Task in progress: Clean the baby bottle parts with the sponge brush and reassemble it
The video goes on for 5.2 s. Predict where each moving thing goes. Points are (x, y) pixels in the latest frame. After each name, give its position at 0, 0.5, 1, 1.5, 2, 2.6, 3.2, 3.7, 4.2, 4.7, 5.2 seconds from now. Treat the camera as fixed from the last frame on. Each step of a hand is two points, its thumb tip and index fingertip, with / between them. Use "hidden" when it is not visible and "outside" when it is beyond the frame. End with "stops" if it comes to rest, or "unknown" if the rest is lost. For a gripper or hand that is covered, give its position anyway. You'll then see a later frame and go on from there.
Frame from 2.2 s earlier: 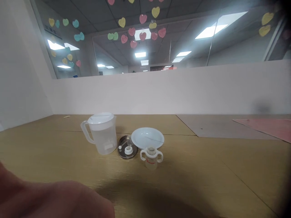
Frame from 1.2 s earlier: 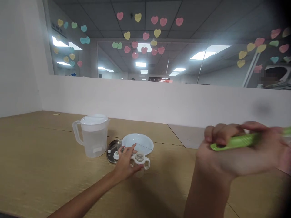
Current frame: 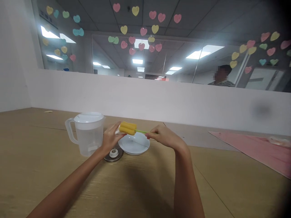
clear baby bottle with white handles: (114, 131) (115, 130) (121, 129) (127, 125) (120, 129) (133, 158) (132, 159) (131, 159) stops
yellow sponge brush with green handle: hidden hidden hidden (152, 132) (161, 130) (156, 149) (151, 152) stops
left hand: (126, 132)/(122, 122) (123, 134)/(124, 123) (128, 135)/(132, 126) (131, 129)/(138, 125) (125, 131)/(131, 130) (137, 166)/(137, 148) (138, 162)/(134, 148) (130, 154)/(128, 144) (116, 145)/(115, 149) stops
right hand: (147, 135)/(152, 141) (148, 136)/(154, 142) (145, 136)/(154, 141) (148, 136)/(152, 140) (161, 134)/(164, 137) (154, 149)/(154, 150) (150, 149)/(152, 150) (146, 143)/(147, 141) unknown

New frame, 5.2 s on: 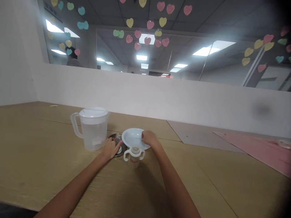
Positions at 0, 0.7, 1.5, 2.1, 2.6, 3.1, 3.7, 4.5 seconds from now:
thin wire cleaning brush: (140, 138) (149, 124) (154, 113) (145, 117) (139, 127) (135, 130) stops
clear silicone bottle nipple: (117, 138) (121, 134) (132, 141) (129, 139) (130, 139) stops
left hand: (121, 141)/(117, 145) (123, 132)/(123, 131) (131, 140)/(132, 139) (131, 140)/(131, 140) stops
right hand: (145, 139)/(143, 138) (155, 125)/(151, 124) (160, 118)/(154, 116) (151, 114)/(147, 116) (142, 119)/(139, 127) (139, 121)/(137, 129) (138, 122)/(137, 130) (136, 125)/(136, 134)

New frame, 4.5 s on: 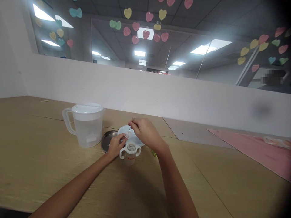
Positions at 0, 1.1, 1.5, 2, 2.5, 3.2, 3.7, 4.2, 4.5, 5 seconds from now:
thin wire cleaning brush: (130, 128) (129, 129) (129, 130) (129, 130) (128, 130) (129, 130) (128, 131) (127, 132) stops
right hand: (132, 122)/(132, 131) (131, 125)/(131, 133) (131, 125)/(131, 134) (130, 126)/(131, 134) (130, 127)/(131, 135) (130, 127)/(132, 135) (130, 128)/(132, 135) (129, 129)/(131, 136) (129, 129)/(130, 136) (129, 131)/(129, 138)

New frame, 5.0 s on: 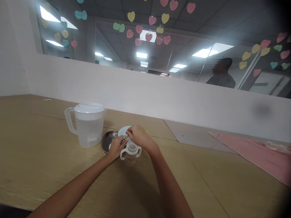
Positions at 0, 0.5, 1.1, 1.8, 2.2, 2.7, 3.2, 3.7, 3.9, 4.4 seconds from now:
right hand: (129, 132)/(130, 138) (129, 134)/(129, 139) (129, 137)/(129, 141) (128, 133)/(126, 136) (130, 133)/(126, 135) (131, 134)/(125, 134) (130, 136)/(125, 137) (131, 138)/(127, 138) (130, 137)/(127, 137) (130, 137)/(130, 136)

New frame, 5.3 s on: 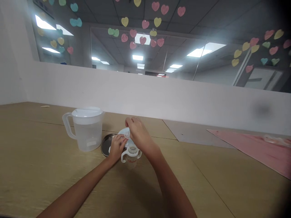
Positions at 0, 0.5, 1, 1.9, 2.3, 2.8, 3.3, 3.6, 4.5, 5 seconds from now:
thin wire cleaning brush: (129, 129) (130, 130) (131, 130) (132, 129) (133, 129) (134, 128) (135, 128) (135, 127) (148, 122) (147, 130)
right hand: (137, 131)/(127, 127) (141, 130)/(130, 126) (140, 130)/(131, 127) (144, 129)/(135, 125) (145, 128)/(135, 124) (146, 129)/(137, 124) (148, 128)/(138, 124) (148, 128)/(139, 124) (161, 122)/(155, 120) (153, 128)/(147, 125)

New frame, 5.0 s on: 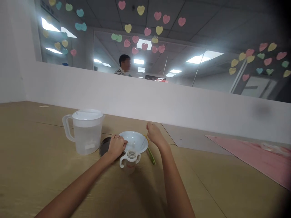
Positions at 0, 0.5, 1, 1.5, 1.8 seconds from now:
thin wire cleaning brush: (147, 134) (142, 144) hidden hidden hidden
clear silicone bottle nipple: (127, 142) (134, 128) (134, 131) (133, 144) (133, 148)
left hand: (126, 143)/(128, 144) (132, 132)/(133, 132) (135, 139)/(135, 142) (115, 142)/(113, 146) (115, 149)/(114, 147)
right hand: (153, 132)/(147, 129) (149, 137)/(147, 136) (129, 134)/(129, 129) (129, 145)/(134, 145) (130, 150)/(134, 145)

